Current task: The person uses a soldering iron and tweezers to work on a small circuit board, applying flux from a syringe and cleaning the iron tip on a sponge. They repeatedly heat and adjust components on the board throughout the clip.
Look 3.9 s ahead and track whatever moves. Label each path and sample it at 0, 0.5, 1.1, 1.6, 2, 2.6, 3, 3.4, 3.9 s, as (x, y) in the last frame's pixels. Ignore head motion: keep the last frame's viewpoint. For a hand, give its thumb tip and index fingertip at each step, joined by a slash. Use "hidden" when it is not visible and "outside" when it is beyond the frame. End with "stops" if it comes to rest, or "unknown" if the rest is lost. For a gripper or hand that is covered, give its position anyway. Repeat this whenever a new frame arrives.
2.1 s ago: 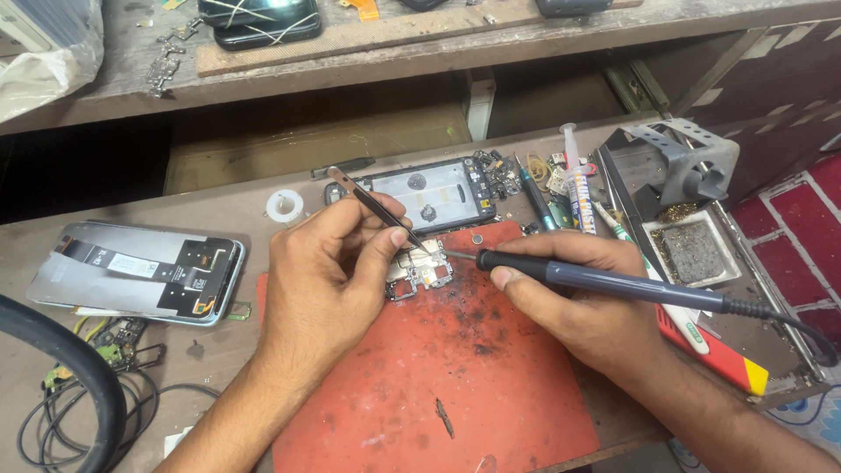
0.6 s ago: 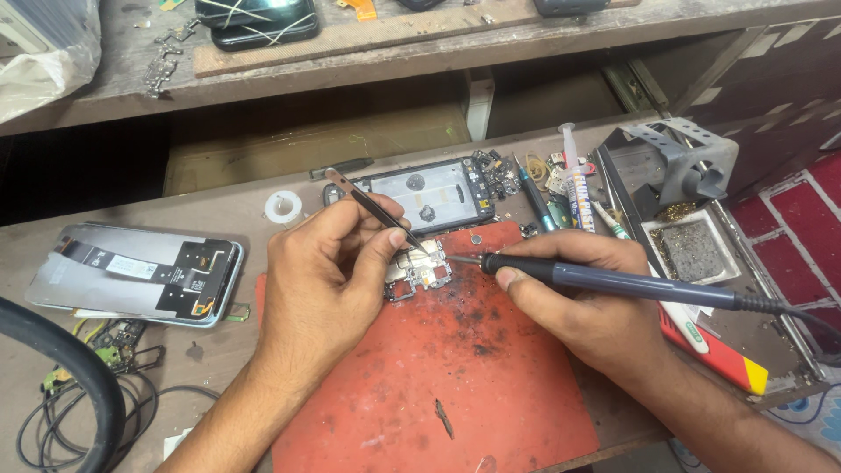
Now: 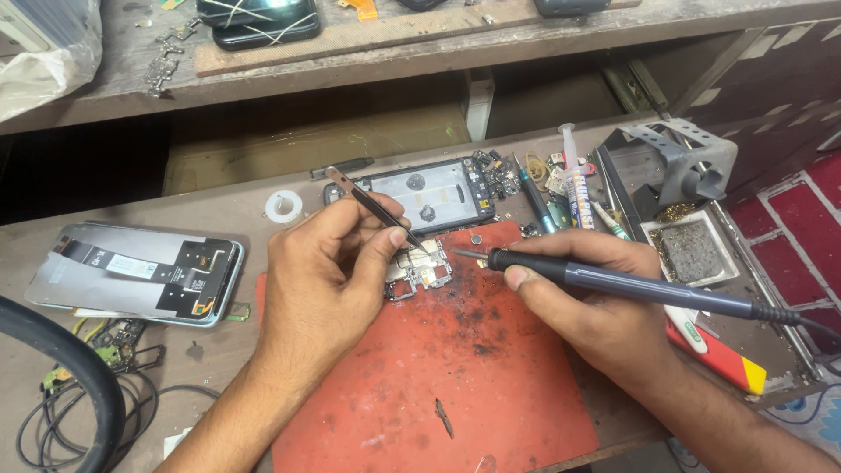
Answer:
blue-grey soldering iron: (606, 281) (605, 290) (607, 284) (607, 284) (608, 285) (589, 308) (589, 312) (586, 322) (616, 289)
dark metal tweezers: (376, 209) (358, 197) (383, 223) (383, 213) (396, 213) (383, 206) (389, 210) (388, 210) (379, 202)
left hand: (391, 232)/(395, 222) (383, 221)/(384, 204) (394, 253)/(402, 233) (396, 245)/(388, 247) (409, 238)/(394, 249) (403, 236)/(397, 225) (408, 236)/(399, 234) (410, 237)/(397, 243) (401, 230)/(399, 212)
right hand: (520, 278)/(514, 257) (521, 280)/(517, 258) (522, 275)/(520, 250) (522, 276)/(520, 251) (521, 276)/(520, 251) (501, 301)/(496, 282) (498, 298)/(495, 282) (500, 312)/(493, 286) (524, 283)/(518, 267)

